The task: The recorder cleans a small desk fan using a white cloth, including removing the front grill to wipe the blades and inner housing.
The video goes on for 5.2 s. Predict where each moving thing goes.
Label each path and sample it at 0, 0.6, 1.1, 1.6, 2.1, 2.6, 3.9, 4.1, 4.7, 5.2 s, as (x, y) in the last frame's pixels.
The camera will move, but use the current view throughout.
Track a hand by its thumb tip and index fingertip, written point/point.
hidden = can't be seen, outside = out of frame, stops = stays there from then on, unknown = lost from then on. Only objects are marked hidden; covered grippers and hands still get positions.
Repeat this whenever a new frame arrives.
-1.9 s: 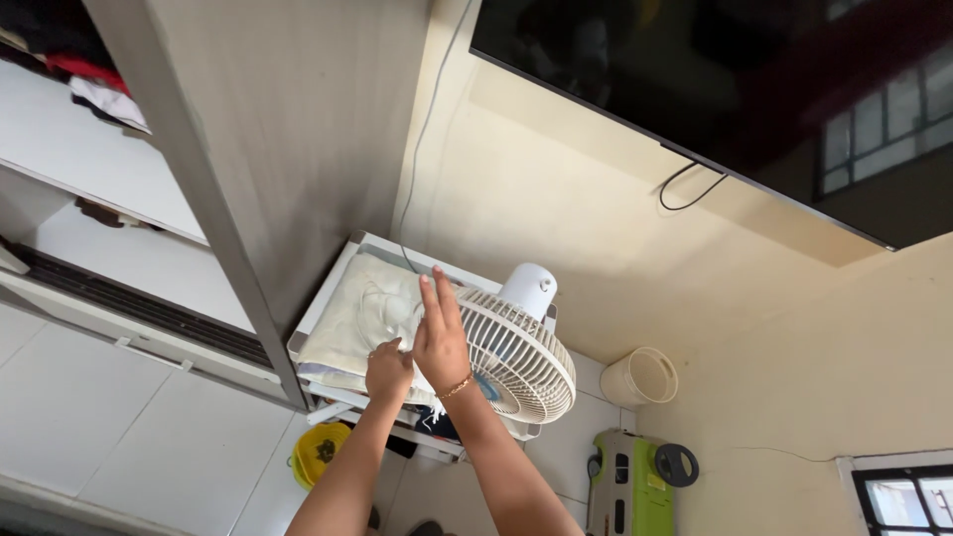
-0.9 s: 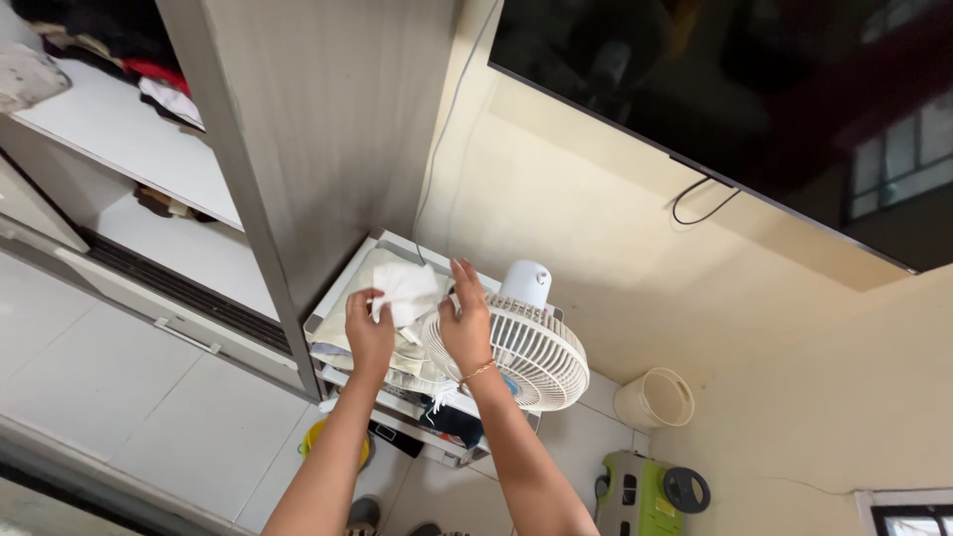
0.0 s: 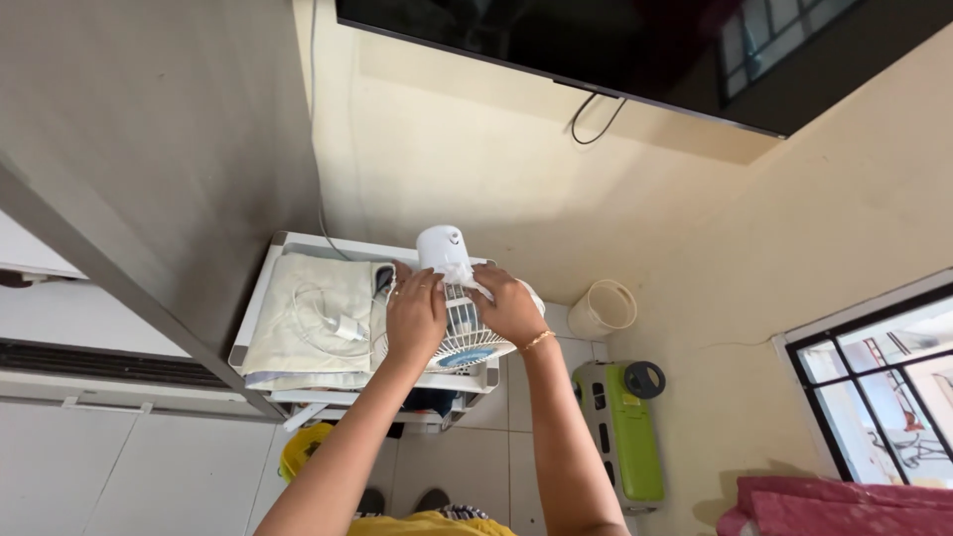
white desk fan: (460, 305) (481, 322) (475, 307) (467, 303) (470, 305) (473, 305) (477, 307) (474, 304) (463, 315) (455, 311)
white cloth: (463, 275) (471, 258) (424, 226) (437, 245) (438, 252) (433, 237) (437, 207) (451, 224) (423, 238) (458, 241)
left hand: (439, 285)/(438, 278) (472, 272)/(452, 248) (416, 244)/(408, 216) (441, 271)/(442, 244) (442, 294)/(453, 267) (435, 254)/(436, 239) (432, 211)/(435, 219) (438, 229)/(440, 223) (427, 249)/(427, 256) (449, 237)/(448, 246)
right hand: (473, 294)/(471, 276) (486, 261)/(481, 261) (485, 248)/(479, 230) (471, 254)/(465, 237) (471, 258)/(469, 241) (473, 256)/(471, 229) (478, 251)/(490, 220) (473, 253)/(487, 223) (489, 235)/(501, 206) (474, 246)/(470, 204)

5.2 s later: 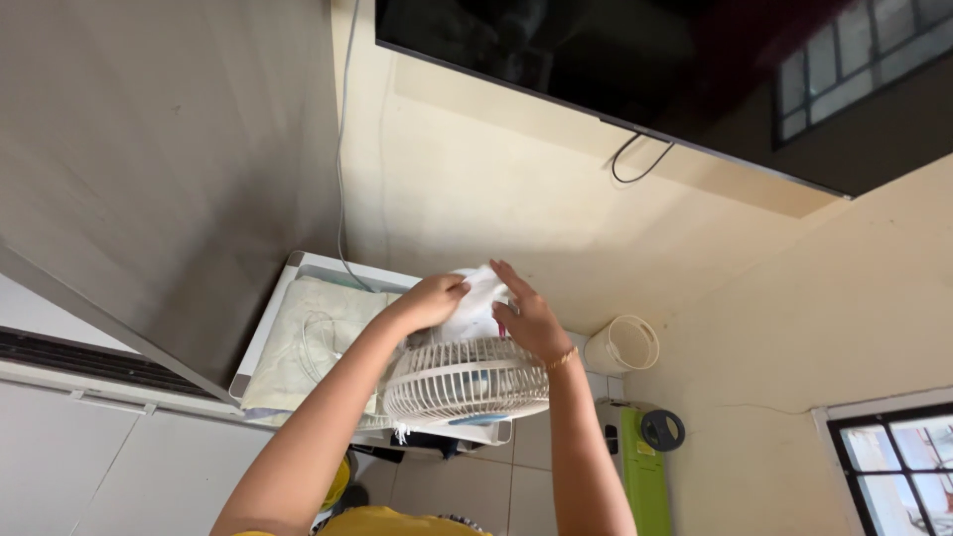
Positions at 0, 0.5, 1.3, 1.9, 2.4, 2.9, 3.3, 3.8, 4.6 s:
white desk fan: (466, 365) (470, 358) (455, 360) (454, 366) (449, 369) (450, 379) (453, 382) (445, 367) (467, 371)
white cloth: (476, 293) (482, 252) (493, 308) (465, 303) (444, 332) (452, 340) (460, 334) (449, 335) (470, 345)
left hand: (468, 285)/(466, 292) (461, 284)/(455, 273) (433, 305)/(426, 313) (432, 303)/(431, 296) (413, 299)/(410, 308) (413, 305)/(411, 319) (449, 325)/(442, 322) (439, 330)/(438, 318) (458, 359)/(456, 341)
right hand: (494, 306)/(494, 260) (493, 261)/(489, 240) (488, 329)/(488, 298) (489, 327)/(459, 323) (460, 344)/(449, 334) (465, 357)/(457, 345) (475, 341)/(469, 343) (459, 337)/(460, 334) (488, 331)/(497, 338)

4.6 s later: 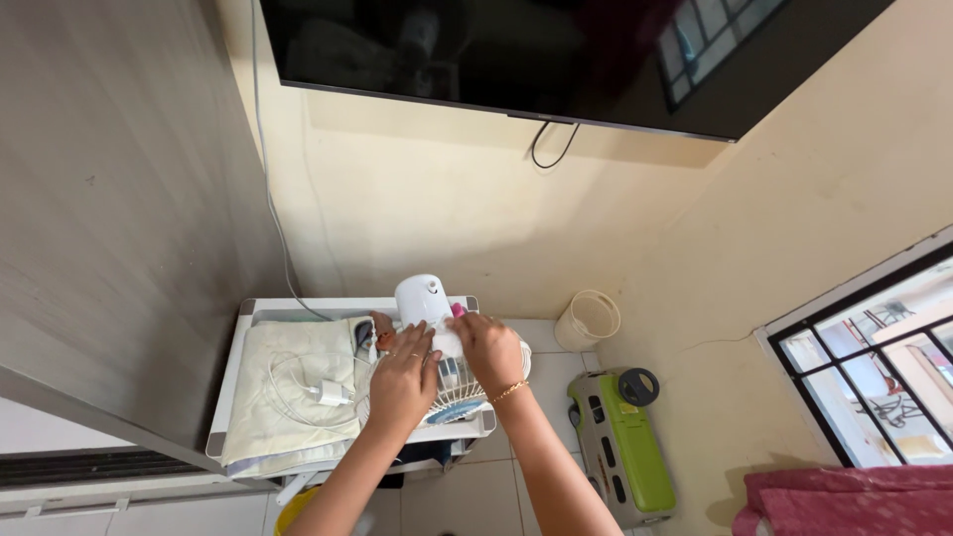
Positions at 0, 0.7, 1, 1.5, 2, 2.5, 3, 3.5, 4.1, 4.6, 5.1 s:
white desk fan: (445, 362) (444, 365) (447, 360) (460, 367) (501, 353) (521, 352) (507, 352) (505, 351) (505, 349) (508, 357) (493, 360)
white cloth: (444, 339) (421, 344) (447, 345) (454, 356) (503, 311) (539, 306) (516, 328) (540, 359) (536, 378) (522, 378) (522, 354)
left hand: (435, 353)/(429, 337) (424, 366)/(407, 344) (432, 366)/(421, 344) (443, 368)/(432, 352) (498, 355)/(482, 338) (491, 359)/(482, 338) (484, 367)/(470, 338) (487, 356)/(479, 341) (473, 360)/(471, 344) (502, 342)/(495, 326) (490, 346)/(484, 333)
right hand: (457, 323)/(467, 328) (425, 347)/(434, 344) (451, 366)/(449, 346) (466, 361)/(466, 356) (511, 317)/(503, 307) (545, 315)/(541, 299) (521, 357)/(509, 340) (553, 375)/(540, 361) (554, 392)/(538, 379) (527, 395)/(514, 384) (535, 379)/(520, 362)

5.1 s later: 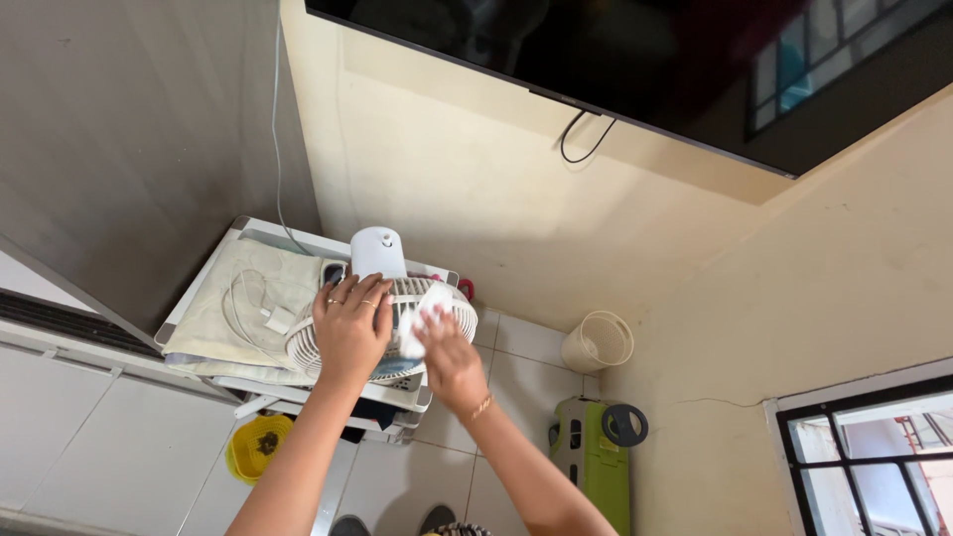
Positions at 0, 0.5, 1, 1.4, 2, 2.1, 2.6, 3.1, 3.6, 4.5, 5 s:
white desk fan: (386, 313) (369, 316) (364, 321) (356, 319) (353, 313) (355, 316) (350, 316) (345, 314) (343, 315) (353, 318) (364, 320)
white cloth: (424, 319) (421, 301) (403, 286) (387, 292) (397, 322) (400, 309) (410, 321) (363, 297) (368, 282) (352, 296) (359, 273)
left hand: (386, 298)/(385, 283) (394, 297)/(379, 285) (372, 301)/(369, 289) (357, 305)/(357, 291) (345, 304)/(348, 291) (342, 302)/(346, 291) (331, 302)/(339, 292) (328, 301)/(325, 280) (333, 304)/(327, 288) (321, 307)/(309, 279) (349, 313)/(324, 282)
right hand: (433, 349)/(416, 325) (430, 321)/(428, 297) (410, 291)/(410, 292) (395, 298)/(399, 302) (403, 342)/(403, 317) (407, 319)/(406, 327) (420, 324)/(416, 324) (367, 322)/(369, 315) (376, 287)/(376, 299) (362, 311)/(361, 300) (370, 273)/(382, 286)

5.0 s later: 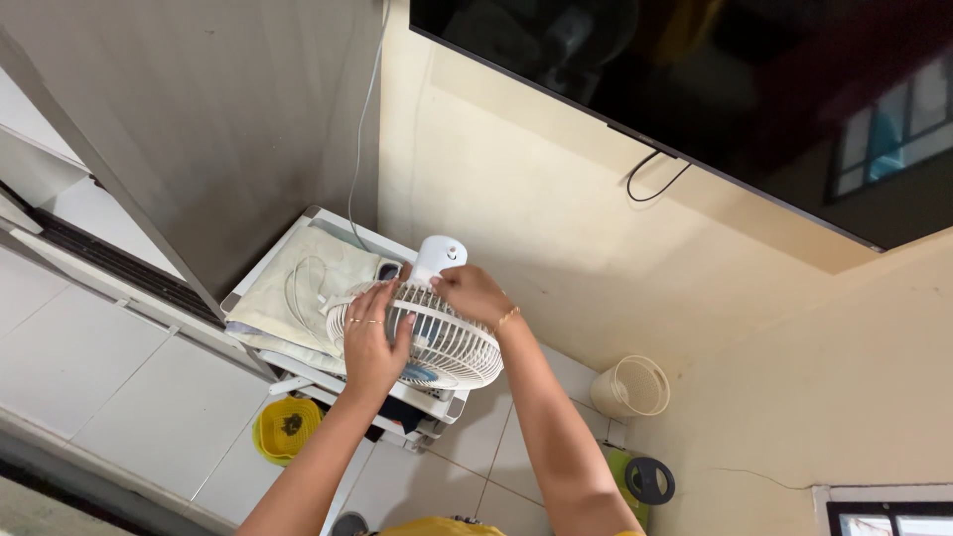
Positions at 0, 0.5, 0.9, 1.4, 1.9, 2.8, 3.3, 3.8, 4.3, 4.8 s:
white desk fan: (421, 325) (426, 323) (434, 327) (454, 324) (456, 313) (450, 313) (446, 316) (445, 317) (445, 320) (437, 322)
white cloth: (423, 278) (418, 273) (423, 304) (409, 269) (421, 307) (413, 311) (394, 317) (397, 307) (397, 332) (378, 307)
left hand: (410, 316)/(393, 282) (410, 321)/(388, 281) (422, 327)/(392, 289) (410, 296)/(406, 287) (421, 346)/(428, 310) (407, 339)/(412, 324) (391, 343)/(394, 326) (388, 325)/(392, 311) (398, 363)/(405, 340) (371, 325)/(375, 318)
right hand: (434, 281)/(441, 295) (427, 272)/(433, 283) (439, 304)/(443, 314) (478, 267)/(476, 253) (483, 277)/(476, 269) (482, 273)/(475, 269) (483, 271)/(476, 268) (482, 272)/(475, 268) (482, 272)/(476, 270) (473, 279)/(468, 277)

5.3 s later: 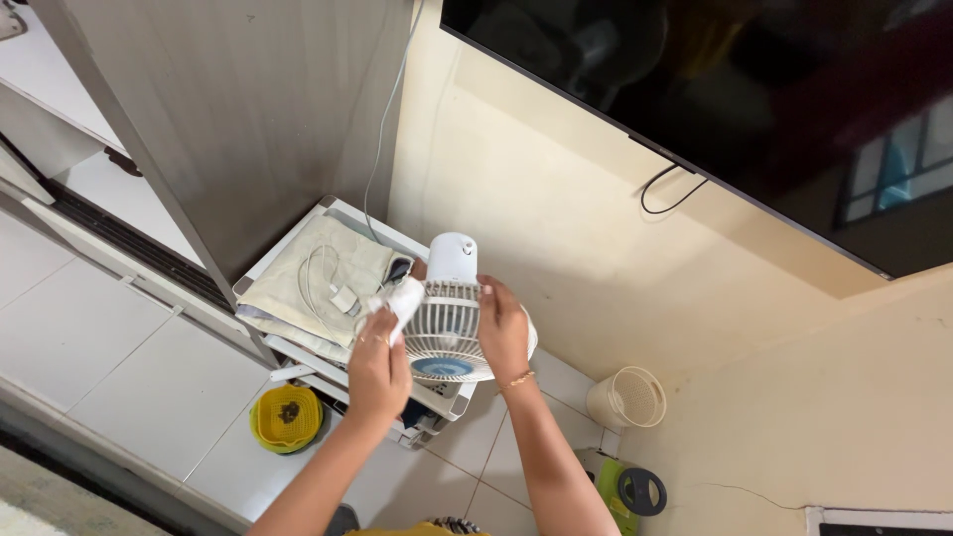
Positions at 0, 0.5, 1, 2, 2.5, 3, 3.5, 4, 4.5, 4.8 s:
white desk fan: (448, 319) (437, 314) (433, 312) (415, 312) (411, 311) (410, 308) (413, 312) (413, 315) (428, 316) (426, 316)
white cloth: (401, 304) (452, 337) (505, 292) (448, 305) (455, 315) (467, 318) (468, 328) (472, 336) (510, 332) (511, 350)
left hand: (397, 337)/(392, 315) (455, 375)/(461, 347) (457, 331)/(451, 297) (431, 338)/(412, 291) (417, 334)/(406, 290) (416, 333)/(422, 298) (451, 353)/(424, 303) (455, 354)/(428, 306) (460, 368)/(443, 319) (459, 368)/(444, 321)
right hand: (487, 288)/(481, 281) (512, 325)/(504, 296) (517, 313)/(525, 282) (449, 340)/(446, 313) (457, 326)/(455, 321) (477, 331)/(479, 308) (470, 346)/(469, 324) (464, 335)/(469, 328) (503, 329)/(498, 330) (517, 342)/(516, 338)

